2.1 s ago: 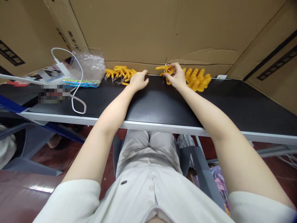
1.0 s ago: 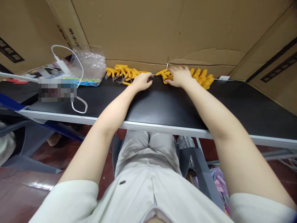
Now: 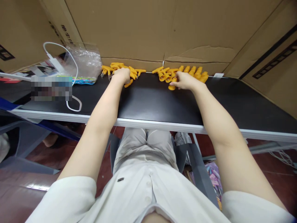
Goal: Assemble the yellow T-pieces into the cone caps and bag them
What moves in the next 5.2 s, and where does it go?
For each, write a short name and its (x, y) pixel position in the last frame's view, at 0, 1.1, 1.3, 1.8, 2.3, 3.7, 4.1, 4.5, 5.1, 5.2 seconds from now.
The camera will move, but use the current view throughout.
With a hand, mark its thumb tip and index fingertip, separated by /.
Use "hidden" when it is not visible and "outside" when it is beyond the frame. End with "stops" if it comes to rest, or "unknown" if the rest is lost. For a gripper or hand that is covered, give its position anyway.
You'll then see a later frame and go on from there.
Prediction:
yellow cone cap: (173, 85) (168, 81) (166, 82) (164, 81) (165, 80) (162, 79) stops
yellow T-piece with metal screw: (126, 74) (141, 69) (145, 70) (150, 76) (149, 78) stops
left hand: (130, 83)/(131, 78) (142, 70)/(142, 67) (145, 70)/(145, 69) (150, 75)/(150, 71) (147, 83)/(151, 77) (146, 84)/(149, 77) (148, 83)/(149, 77) stops
right hand: (170, 84)/(174, 82) (166, 86)/(166, 80) (165, 86)/(163, 81) (159, 85)/(161, 82) (160, 84)/(162, 78) (161, 69)/(162, 81) (164, 67)/(162, 82) (163, 67)/(162, 81) (161, 78)/(164, 79) (160, 78)/(165, 79)

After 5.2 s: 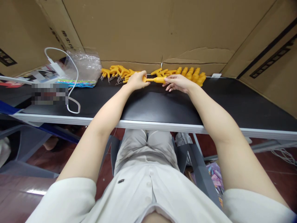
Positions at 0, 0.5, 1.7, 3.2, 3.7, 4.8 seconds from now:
yellow cone cap: (160, 80) (160, 80) (161, 79) (161, 75) (157, 75) (154, 75)
yellow T-piece with metal screw: (147, 79) (147, 80) (147, 79) (143, 75) (149, 68) (148, 70)
left hand: (148, 84)/(147, 78) (147, 85)/(147, 79) (147, 84)/(147, 78) (145, 82)/(148, 70) (143, 80)/(145, 68) (143, 80)/(145, 73)
right hand: (159, 79)/(163, 81) (163, 78)/(162, 81) (163, 74)/(164, 79) (163, 70)/(163, 72) (155, 77)/(154, 70) (153, 79)/(151, 73)

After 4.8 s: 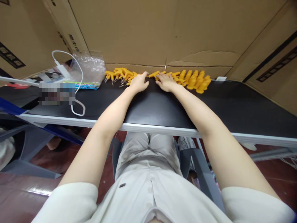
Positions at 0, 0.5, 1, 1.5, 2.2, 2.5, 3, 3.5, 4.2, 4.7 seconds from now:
yellow cone cap: hidden (190, 85) (181, 85) (172, 84) (171, 85) (169, 85) (167, 86) (161, 85) (159, 83) (163, 84)
yellow T-piece with metal screw: hidden (143, 77) (143, 77) (143, 77) (143, 77) (143, 77) (143, 76) (144, 75) (144, 75) (147, 83)
left hand: (146, 83)/(148, 76) (141, 80)/(145, 80) (137, 87)/(139, 80) (138, 84)/(139, 80) (145, 85)/(142, 83) (142, 85)/(142, 82) (141, 77)/(144, 74) (141, 71)/(147, 67) (145, 65)/(144, 68) (148, 71)/(144, 80)
right hand: (156, 82)/(154, 76) (183, 82)/(186, 77) unknown

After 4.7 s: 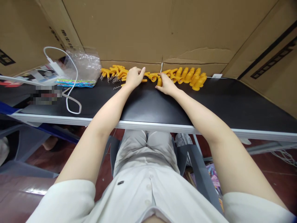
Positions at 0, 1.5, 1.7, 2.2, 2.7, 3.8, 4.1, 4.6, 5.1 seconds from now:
yellow T-piece with metal screw: (143, 80) (153, 78) (154, 78) (152, 78) (151, 78) (147, 77) stops
left hand: (145, 68)/(141, 77) (152, 78)/(155, 80) (152, 79)/(156, 82) (153, 80)/(155, 84) (151, 80)/(155, 81) (144, 81)/(147, 75) stops
right hand: (157, 88)/(155, 75) (163, 85)/(160, 83) (164, 83)/(161, 81) (161, 85)/(159, 82) (159, 84)/(158, 83) (161, 84)/(158, 81) (158, 84)/(156, 79) (156, 85)/(161, 77) (156, 70)/(159, 83)

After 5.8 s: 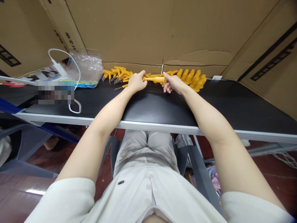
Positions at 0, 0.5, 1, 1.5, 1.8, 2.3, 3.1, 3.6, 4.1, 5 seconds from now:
yellow cone cap: (159, 80) (158, 80) (158, 81) (159, 81) (160, 80) (159, 80) (160, 79) (161, 79) (168, 72) (160, 73)
yellow T-piece with metal screw: (146, 79) (146, 78) (146, 79) (147, 78) (148, 78) (147, 78) (148, 78) (148, 77) (155, 66) (152, 72)
left hand: (144, 83)/(147, 76) (145, 84)/(147, 76) (146, 83)/(146, 75) (147, 82)/(147, 75) (147, 83)/(147, 75) (147, 83)/(147, 75) (146, 82)/(149, 73) (146, 81)/(149, 72) (149, 86)/(153, 70) (149, 88)/(151, 86)
right hand: (157, 68)/(160, 84) (156, 84)/(161, 81) (154, 78)/(160, 82) (159, 74)/(158, 85) (160, 73)/(159, 85) (156, 79)/(161, 82) (158, 73)/(160, 80) (160, 73)/(160, 79) (166, 66)/(168, 71) (153, 76)/(158, 70)

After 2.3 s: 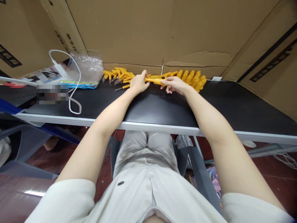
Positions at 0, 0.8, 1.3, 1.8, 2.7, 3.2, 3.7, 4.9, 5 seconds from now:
yellow cone cap: (159, 81) (160, 80) (161, 80) (168, 73) (160, 74) (151, 78) (152, 81) stops
yellow T-piece with metal screw: (148, 79) (148, 79) (149, 78) (155, 67) (152, 73) (145, 75) (151, 75) stops
left hand: (147, 83)/(147, 76) (147, 82)/(149, 74) (146, 82)/(149, 73) (149, 87)/(153, 71) (149, 89)/(151, 86) (148, 88)/(149, 87) (147, 88)/(148, 87) (151, 88)/(153, 78) (151, 88)/(153, 79)
right hand: (156, 80)/(161, 83) (159, 74)/(160, 81) (160, 74)/(160, 80) (166, 67)/(168, 72) (153, 77)/(158, 71) (151, 83)/(146, 78) (150, 84)/(150, 79) (158, 83)/(165, 73) (157, 81)/(164, 73)

